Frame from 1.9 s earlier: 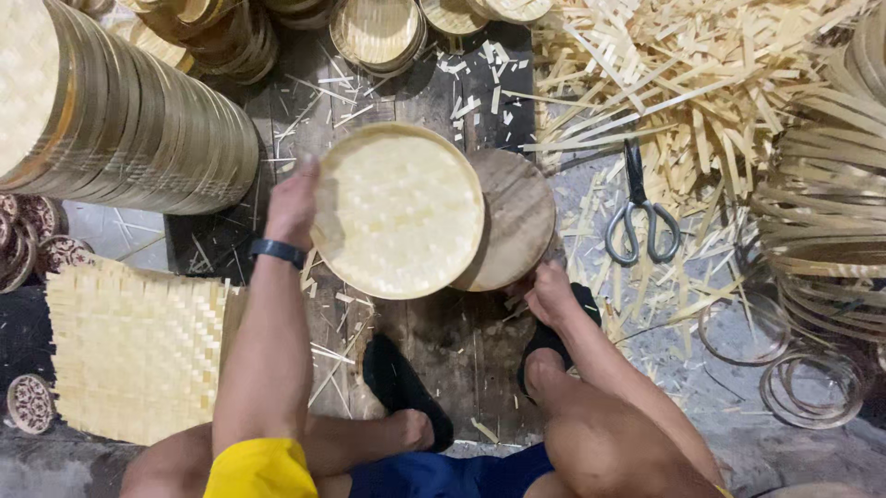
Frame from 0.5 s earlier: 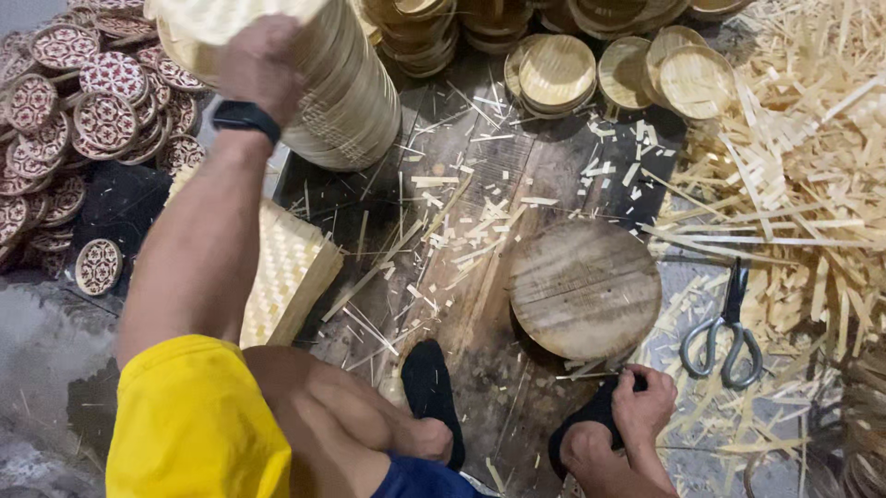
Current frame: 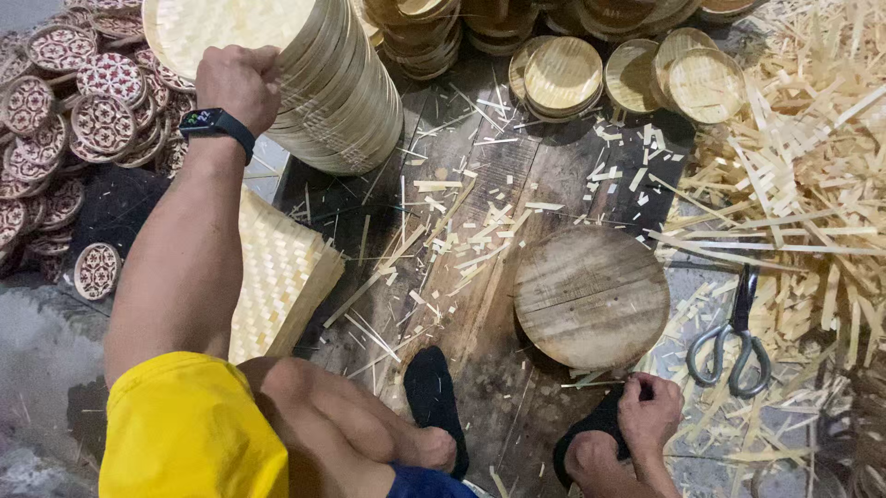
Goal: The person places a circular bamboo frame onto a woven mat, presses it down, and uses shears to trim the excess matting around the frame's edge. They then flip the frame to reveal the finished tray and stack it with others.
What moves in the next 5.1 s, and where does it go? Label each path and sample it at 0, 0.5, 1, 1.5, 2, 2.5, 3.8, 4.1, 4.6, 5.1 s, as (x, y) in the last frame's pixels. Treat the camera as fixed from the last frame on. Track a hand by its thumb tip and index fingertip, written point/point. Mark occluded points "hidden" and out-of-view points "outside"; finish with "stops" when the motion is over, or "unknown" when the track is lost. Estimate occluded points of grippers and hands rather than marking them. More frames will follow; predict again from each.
round woven bamboo tray: (230, 21) (263, 71) stops
square woven bamboo mat: (270, 270) (270, 270) (217, 268) (605, 273) (614, 291) (605, 290) (608, 302) stops
thin bamboo hoop: hidden hidden hidden hidden hidden hidden hidden outside (690, 489) (668, 334)
left hand: (265, 72)/(280, 53) (292, 173)/(261, 129) (248, 305)/(247, 300) (552, 355)/(589, 325) (525, 278)/(516, 275) (512, 279)/(495, 278) (669, 464)/(707, 458) outside (644, 290)/(631, 365) (540, 226)/(558, 253)
right hand: (633, 380)/(637, 378) (635, 379)/(638, 379) (633, 376)/(637, 374) (737, 358)/(684, 338) (666, 334)/(671, 335) (682, 316)/(695, 311) outside outside (645, 353)/(669, 358) outside/(816, 335)

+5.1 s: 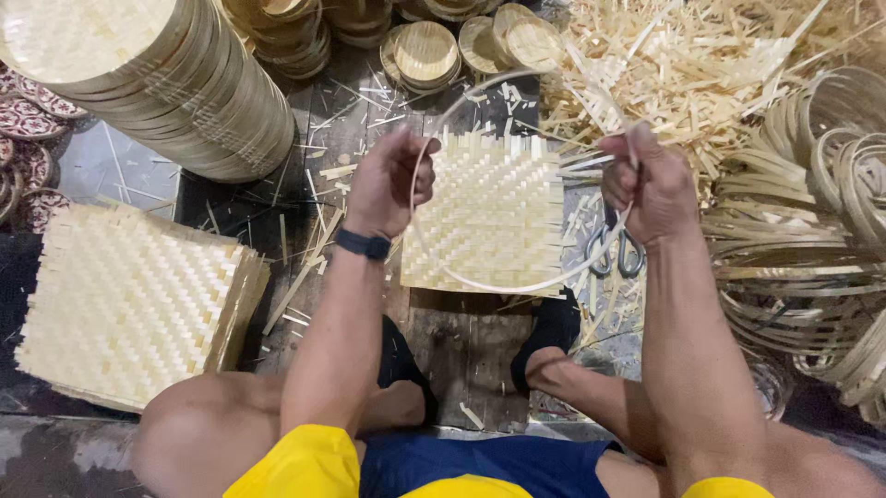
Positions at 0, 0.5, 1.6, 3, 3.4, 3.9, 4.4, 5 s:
thin bamboo hoop: (523, 183) (506, 213) (486, 239) (476, 227) (475, 227) (476, 230) (485, 191) (475, 157)
left hand: (405, 126)/(427, 148) (416, 132)/(423, 160) (416, 194)/(420, 205) (414, 225)/(408, 216) (412, 225)/(406, 220) (408, 213)/(399, 203) (465, 179)/(463, 156) (358, 150)/(384, 153)
right hand: (649, 122)/(609, 147) (604, 147)/(593, 187) (549, 185)/(554, 208) (537, 217)/(544, 214) (534, 219)/(541, 217) (533, 205)/(538, 204) (501, 193)/(508, 182) (575, 153)/(549, 164)

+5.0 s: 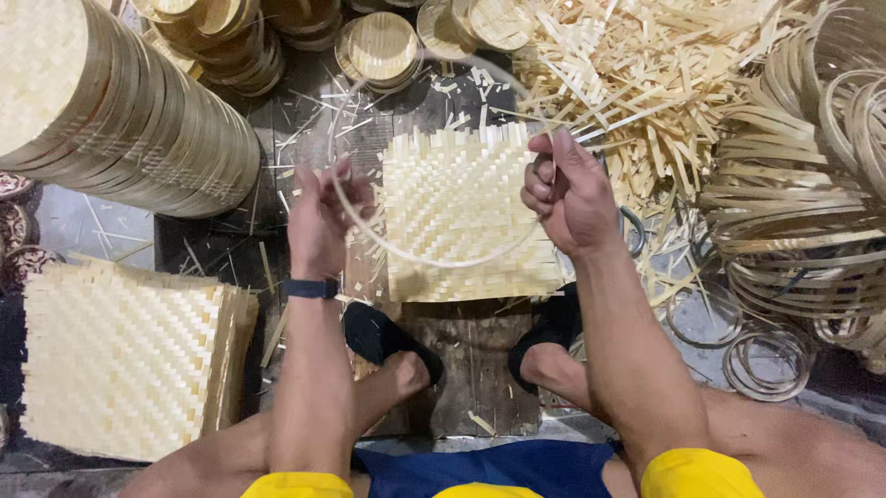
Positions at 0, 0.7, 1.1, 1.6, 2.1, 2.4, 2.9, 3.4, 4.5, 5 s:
thin bamboo hoop: (446, 159) (451, 190) (461, 207) (439, 183) (433, 192) (458, 204) (471, 214) (473, 212) (535, 211) hidden
left hand: (315, 171)/(347, 166) (337, 187)/(359, 190) (350, 192)/(370, 202) (327, 184)/(349, 190) (327, 187)/(350, 189) (381, 206)/(378, 203) (405, 228)/(398, 225) (405, 225)/(400, 223) (450, 265)/(452, 274) (404, 233)/(404, 230)
right hand: (558, 140)/(530, 155) (555, 145)/(531, 169) (562, 144)/(574, 185) (552, 164)/(523, 196) (538, 171)/(514, 193) (532, 193)/(534, 185) (534, 199)/(541, 193) (538, 196)/(543, 188) (618, 120)/(601, 138) outside

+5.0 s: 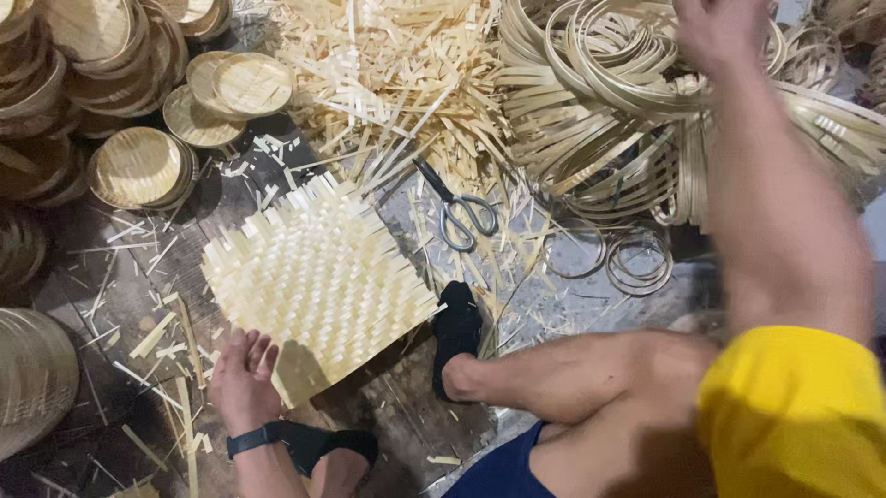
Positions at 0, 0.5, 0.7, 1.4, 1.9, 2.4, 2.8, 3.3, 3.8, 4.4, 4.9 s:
thin bamboo hoop: hidden (689, 40) (687, 24) (278, 244) (281, 294) (279, 308) (274, 279) (301, 270) (324, 282) stops
left hand: (235, 339)/(240, 332) (252, 329)/(252, 322) (254, 322)/(255, 314) (146, 283)/(173, 273) (135, 299)/(159, 329) (149, 310)/(180, 324) (163, 316)/(188, 327) (223, 310)/(227, 303) (263, 323)/(254, 322) (269, 322)/(258, 320) (272, 330)/(263, 327)
right hand: (688, 22)/(693, 25) (713, 82)/(716, 80) (719, 59)/(714, 59) (347, 137)/(336, 171) (317, 180)/(338, 213) (326, 207)/(350, 240) (335, 201)/(335, 228) (362, 233)/(354, 216) (373, 245)/(374, 233) (379, 244)/(381, 235) (379, 243)/(382, 235)

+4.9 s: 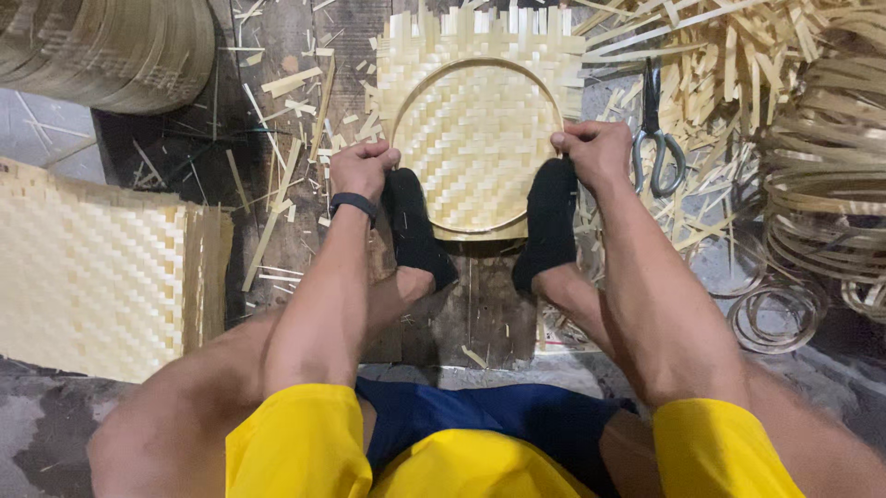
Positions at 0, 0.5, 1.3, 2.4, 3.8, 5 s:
square woven bamboo mat: (479, 127) (476, 107) (479, 122) (472, 147) (463, 148) (461, 151)
left hand: (394, 156)/(385, 146) (439, 67)/(429, 45) (463, 52)/(459, 51) (469, 49)/(470, 48) (472, 39)/(456, 56) (394, 82)/(390, 109)
right hand: (558, 138)/(565, 130) (441, 208)/(449, 143) (429, 213)/(428, 184) (484, 52)/(483, 45) (504, 48)/(518, 71) (409, 57)/(438, 65)

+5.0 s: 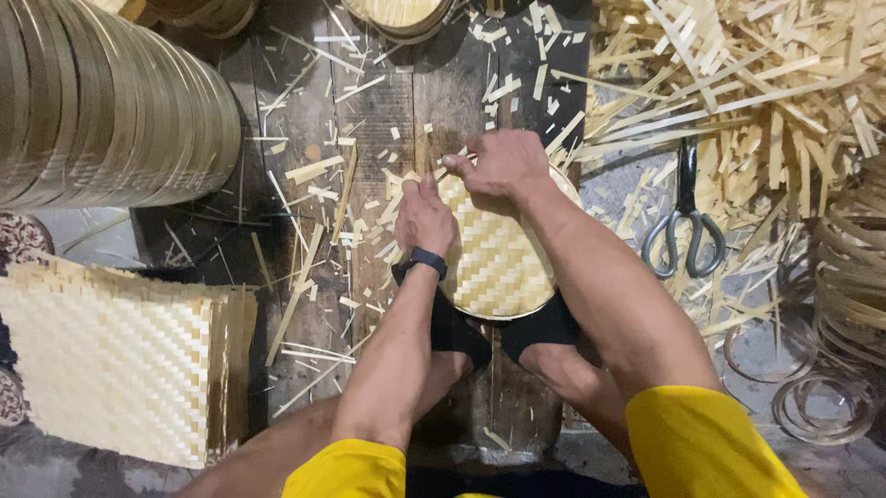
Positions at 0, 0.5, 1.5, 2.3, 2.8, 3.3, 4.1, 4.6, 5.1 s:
square woven bamboo mat: (498, 242) (497, 241) (487, 250) (487, 210) (511, 184) (544, 245) (523, 242) stops
thin bamboo hoop: (498, 237) (497, 237) (487, 247) (487, 210) (510, 211) hidden hidden hidden hidden
metal shears: (685, 219) (685, 219) (685, 219) (685, 219) (685, 219) (685, 219) (670, 265) (656, 265) (625, 254)
left hand: (429, 176)/(424, 197) (416, 193)/(412, 190) (403, 207)/(406, 215) (383, 212)/(377, 206) (352, 184)/(386, 182) (529, 265)/(468, 188) (538, 292)/(532, 208) (520, 311)/(542, 222) (543, 272)/(493, 200)
right hand: (446, 162)/(476, 160) (432, 192)/(448, 175) (429, 192)/(442, 175) (608, 308)/(621, 293) (669, 200)/(638, 202) (655, 240)/(670, 233) (641, 298)/(660, 297) (631, 281)/(652, 270) (619, 261)/(644, 258)

